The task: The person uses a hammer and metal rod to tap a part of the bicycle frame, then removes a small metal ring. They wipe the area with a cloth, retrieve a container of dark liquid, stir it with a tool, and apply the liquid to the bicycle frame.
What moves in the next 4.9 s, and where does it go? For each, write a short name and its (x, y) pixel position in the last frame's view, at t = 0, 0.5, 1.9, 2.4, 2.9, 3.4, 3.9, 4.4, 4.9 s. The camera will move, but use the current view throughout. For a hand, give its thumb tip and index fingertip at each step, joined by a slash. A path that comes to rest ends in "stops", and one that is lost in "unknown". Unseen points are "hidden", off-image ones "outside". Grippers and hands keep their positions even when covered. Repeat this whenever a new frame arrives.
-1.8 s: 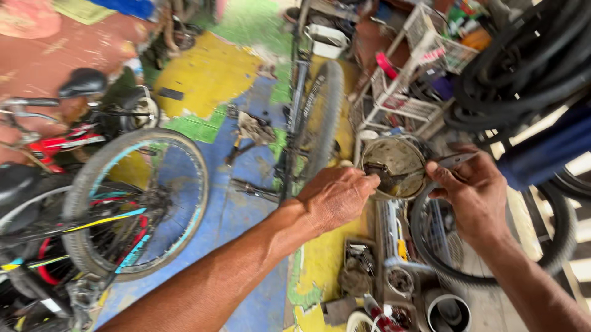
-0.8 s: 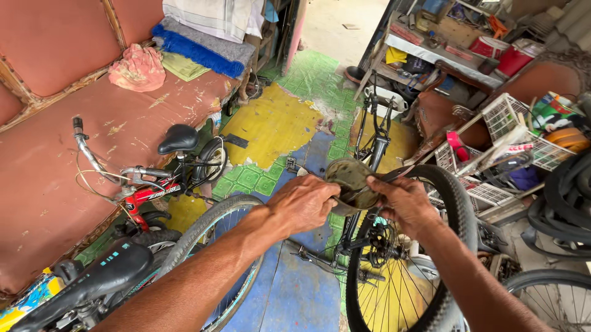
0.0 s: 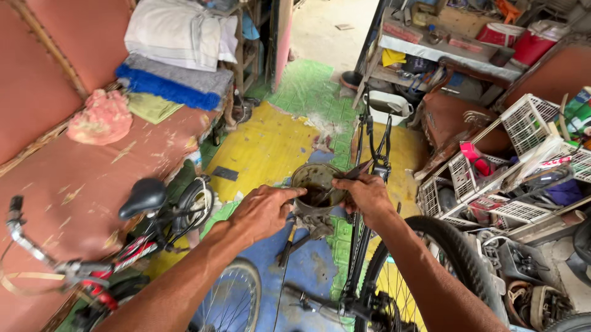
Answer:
small round grimy container: (319, 188) (352, 153) (350, 6) (380, 21) (399, 36) (361, 63) (313, 116) (302, 154) (301, 162)
thin dark-handled brush: (349, 177) (376, 141) outside (397, 6) (412, 19) (364, 53) (312, 112) (300, 150) (300, 157)
left hand: (284, 209)/(299, 194) (305, 144)/(315, 134) (349, 6)/(349, 8) (384, 21)/(385, 24) (404, 35)/(406, 39) (366, 62)/(367, 67) (316, 114)/(317, 118) (303, 151)/(304, 155) (301, 160)/(303, 164)
right hand: (335, 185)/(336, 185) (367, 146)/(367, 148) (356, 10)/(358, 15) (385, 28)/(386, 35) (398, 48)/(400, 56) (355, 73)/(354, 81) (309, 123)/(307, 128) (299, 160)/(297, 164) (299, 167)/(298, 171)

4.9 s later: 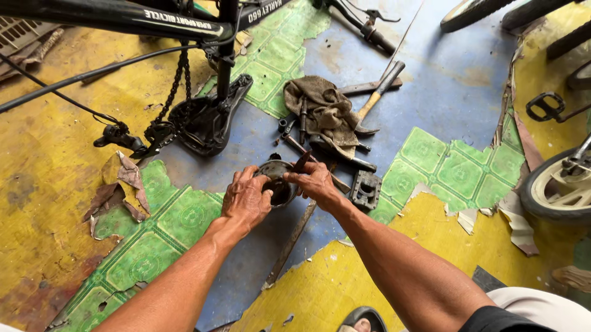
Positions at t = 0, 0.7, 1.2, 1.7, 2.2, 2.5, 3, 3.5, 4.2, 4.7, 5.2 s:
small round grimy container: (276, 184) (275, 196) stops
thin dark-handled brush: (296, 167) (296, 173) (289, 173) (293, 169) (274, 186) (284, 178) (284, 181) (276, 185) (276, 184) (272, 192) (274, 186)
left hand: (269, 192)/(268, 180) (266, 195)/(267, 181) (259, 194)/(262, 180) (262, 196)/(262, 183) (252, 201)/(257, 182) (255, 200)/(257, 176) (255, 199)/(259, 181) (263, 201)/(260, 192) (266, 211)/(261, 198) (274, 206)/(258, 196) (271, 207)/(258, 193)
right hand: (285, 174)/(288, 172) (287, 148)/(289, 141) (285, 153)/(288, 145) (285, 135)/(291, 124) (274, 167)/(280, 163) (293, 165)/(305, 156) (282, 159)/(281, 157) (279, 171)/(277, 170) (281, 162)/(282, 165) (275, 172)/(277, 175) (282, 171)/(280, 172)

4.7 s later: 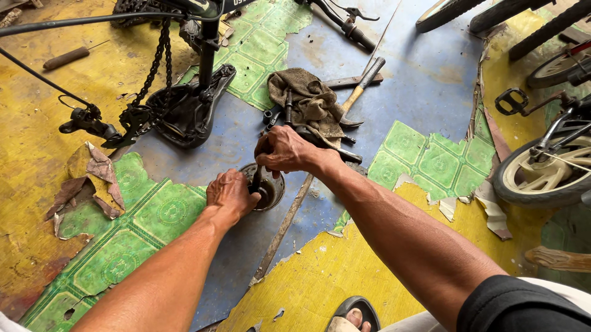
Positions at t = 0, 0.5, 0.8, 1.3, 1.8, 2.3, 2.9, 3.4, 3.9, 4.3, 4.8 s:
small round grimy container: (262, 187) (262, 187) (262, 187) (262, 187) (255, 181) (244, 181) stops
thin dark-handled brush: (258, 175) (260, 170) (263, 170) (265, 174) (261, 163) (265, 161) (271, 161) stops
small metal ring: (250, 190) (250, 187) (251, 191) (251, 189) hidden hidden hidden hidden (267, 64) (265, 64) (274, 8)
left hand: (258, 198)/(241, 189) (256, 199)/(241, 186) (253, 202)/(248, 185) (248, 204)/(245, 187) (247, 194)/(236, 180) (242, 192)/(236, 178) (252, 135)/(246, 129) (275, 67)/(268, 65) (284, 62)/(278, 61) (285, 55)/(277, 55) (282, 48)/(275, 51)
right hand: (260, 158)/(262, 162) (267, 157)/(265, 159) (268, 154)/(267, 158) (272, 158)/(270, 163) (272, 148)/(271, 151) (274, 131)/(284, 147) (285, 76)/(285, 90) outside/(278, 9) outside outside (282, 5)/(279, 10)

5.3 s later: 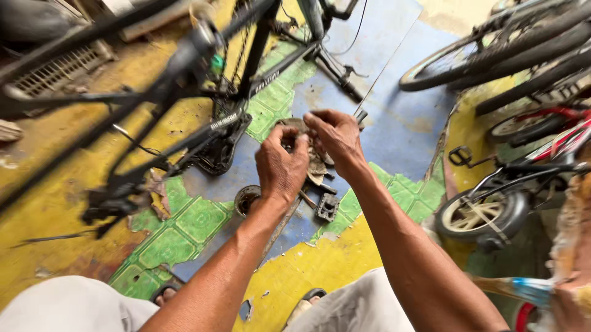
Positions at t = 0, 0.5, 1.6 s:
small metal ring: (288, 144) outside hidden
left hand: (305, 135)/(298, 133) outside unknown
right hand: (309, 117)/(308, 117) outside unknown

